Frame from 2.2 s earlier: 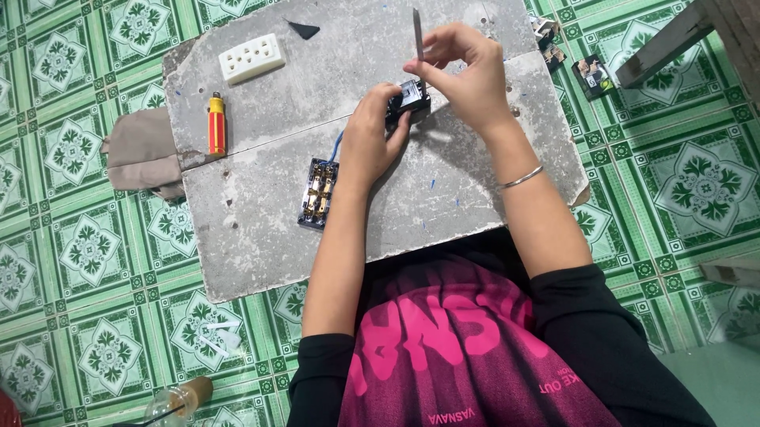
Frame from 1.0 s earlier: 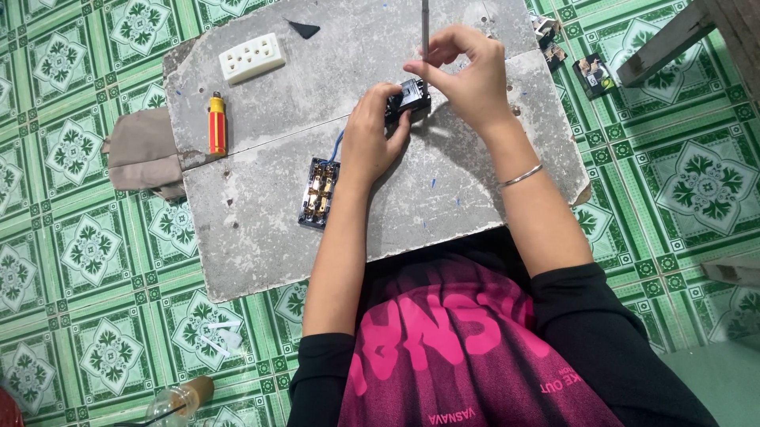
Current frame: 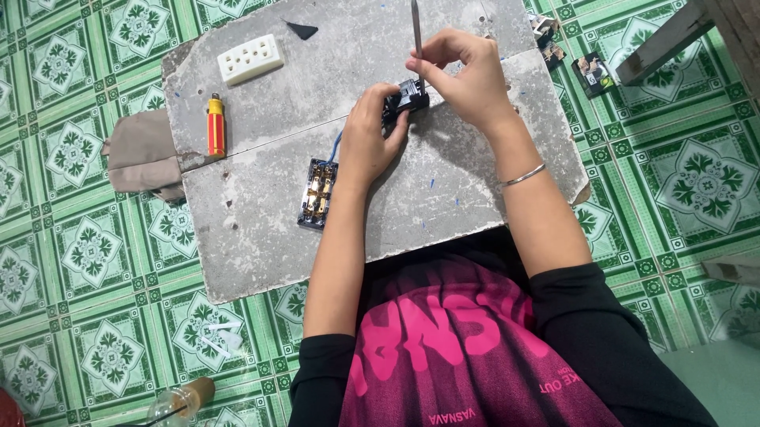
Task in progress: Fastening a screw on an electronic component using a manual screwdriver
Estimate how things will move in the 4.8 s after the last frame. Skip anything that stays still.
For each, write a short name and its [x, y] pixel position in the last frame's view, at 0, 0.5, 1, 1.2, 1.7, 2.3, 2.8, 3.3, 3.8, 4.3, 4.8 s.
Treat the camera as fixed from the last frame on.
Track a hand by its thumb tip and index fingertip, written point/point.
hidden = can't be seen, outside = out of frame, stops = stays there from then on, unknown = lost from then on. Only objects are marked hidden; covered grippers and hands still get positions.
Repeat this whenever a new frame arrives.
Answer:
thin metal screwdriver: [417, 38] [416, 39] [415, 37] [414, 38] [456, 48] [428, 43] [425, 43] [425, 52] [420, 56] [418, 52] [418, 45]
right hand: [405, 62]/[414, 60] [404, 61]/[406, 62] [405, 61]/[406, 62] [407, 60]/[407, 61] [403, 67]/[424, 60] [406, 60]/[425, 56] [404, 62]/[422, 60] [400, 69]/[430, 66] [400, 75]/[421, 74] [405, 67]/[415, 70] [405, 66]/[422, 65]

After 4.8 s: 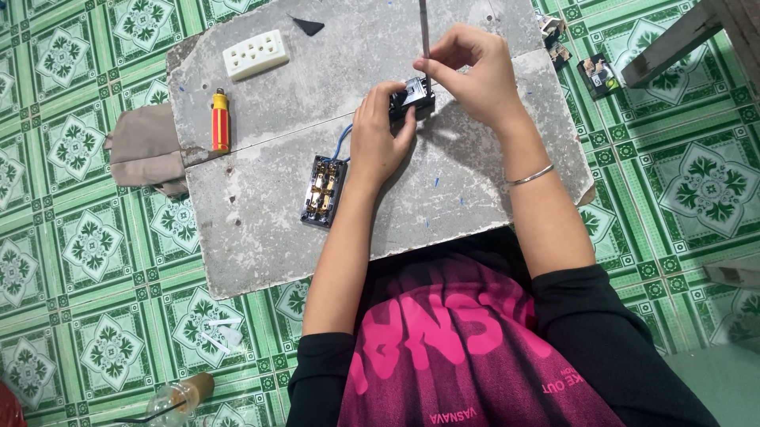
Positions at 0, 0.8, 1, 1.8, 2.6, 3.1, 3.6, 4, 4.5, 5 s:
thin metal screwdriver: [425, 43] [427, 42] [423, 42] [435, 44] [437, 46] [444, 42] [431, 45] [443, 45] [437, 47] [436, 44]
right hand: [412, 64]/[429, 63] [407, 64]/[417, 61] [406, 74]/[428, 57] [421, 66]/[420, 58] [417, 86]/[439, 76] [434, 56]/[422, 33] [417, 76]/[415, 57] [417, 68]/[441, 61] [416, 80]/[437, 73] [427, 71]/[418, 57]

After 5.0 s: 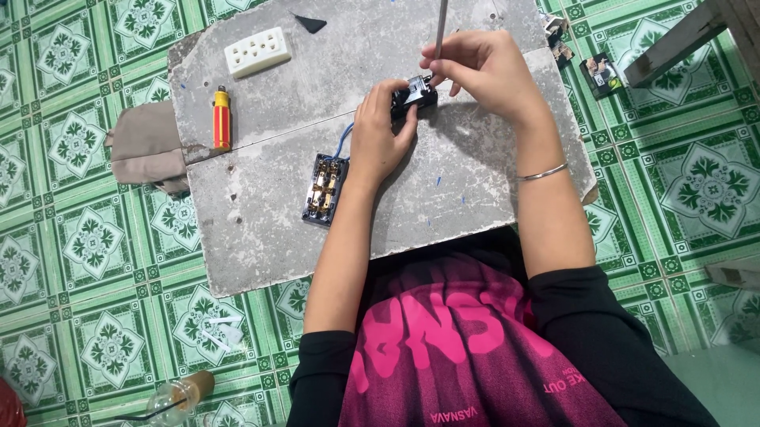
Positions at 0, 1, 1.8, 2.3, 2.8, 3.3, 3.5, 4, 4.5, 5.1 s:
thin metal screwdriver: [439, 42] [444, 36] [430, 35] [427, 36] [427, 36] [434, 36] [431, 35] [422, 33] [429, 33] [435, 35]
right hand: [430, 68]/[421, 55] [426, 42]/[428, 45] [417, 55]/[418, 56] [411, 58]/[431, 64] [417, 57]/[414, 54] [409, 56]/[424, 52] [409, 59]/[435, 56] [415, 58]/[414, 53] [414, 56]/[416, 49] [428, 50]/[419, 46]

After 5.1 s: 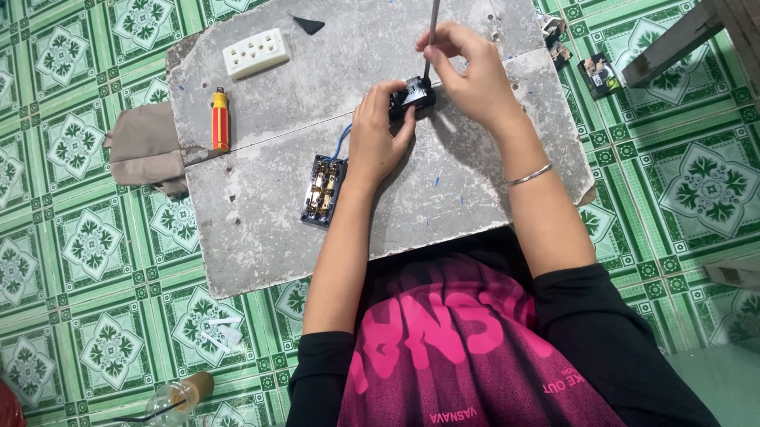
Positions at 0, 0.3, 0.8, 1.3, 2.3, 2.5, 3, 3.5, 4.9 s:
right hand: [425, 51]/[417, 47] [416, 54]/[415, 47] [430, 65]/[420, 56] [414, 64]/[433, 50] [416, 50]/[429, 49] [424, 61]/[415, 42] [414, 58]/[417, 55] [429, 70]/[420, 55] [430, 29]/[435, 22]

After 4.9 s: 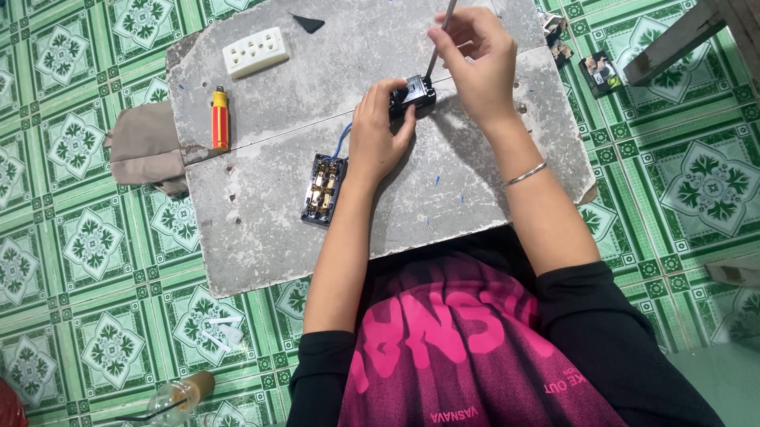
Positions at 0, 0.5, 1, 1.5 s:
thin metal screwdriver: [442, 33] [433, 34] [431, 34] [424, 34]
right hand: [431, 28]/[436, 21] [413, 50]/[434, 45] [413, 49]/[430, 54] [413, 53]/[417, 53]

